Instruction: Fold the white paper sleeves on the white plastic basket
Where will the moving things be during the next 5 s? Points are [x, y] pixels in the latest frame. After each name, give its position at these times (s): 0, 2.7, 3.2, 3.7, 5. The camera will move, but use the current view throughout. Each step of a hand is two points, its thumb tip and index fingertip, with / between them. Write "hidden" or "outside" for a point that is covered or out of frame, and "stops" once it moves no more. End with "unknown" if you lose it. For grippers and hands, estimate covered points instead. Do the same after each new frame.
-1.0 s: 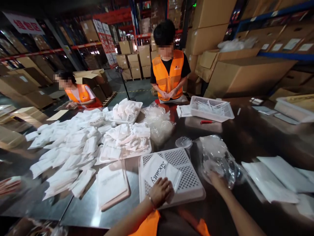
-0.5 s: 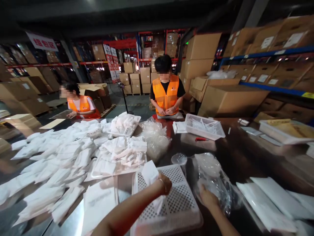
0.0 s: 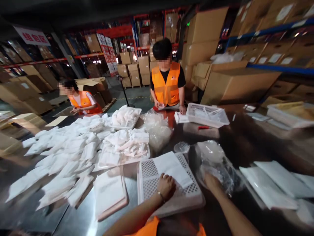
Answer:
white paper sleeve with beauty print: [172, 170] [175, 181] [177, 186] [175, 182] [165, 173]
right hand: [201, 174]/[203, 178] [201, 199]/[193, 203] unknown

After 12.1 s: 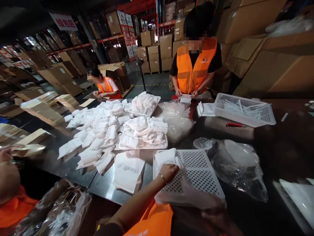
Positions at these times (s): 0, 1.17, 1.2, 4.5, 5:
white paper sleeve with beauty print: [166, 162] [168, 158] [169, 158] [171, 181] hidden
left hand: [176, 170]/[176, 172] [168, 164]/[169, 163] [169, 164]/[170, 165] unknown

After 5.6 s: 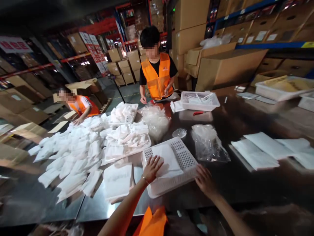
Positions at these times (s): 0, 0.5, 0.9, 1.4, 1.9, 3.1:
white paper sleeve with beauty print: [166, 161] [164, 166] [157, 145] [161, 152] [161, 150] [162, 145]
left hand: [156, 171]/[162, 161] [156, 160]/[157, 166] [156, 149]/[159, 154] [162, 162]/[162, 165] [153, 150]/[158, 156] [162, 149]/[162, 144]
right hand: [197, 177]/[192, 171] [173, 154]/[175, 161] [168, 140]/[166, 147] [168, 153]/[168, 158] [174, 150]/[174, 156] [166, 148]/[162, 145]

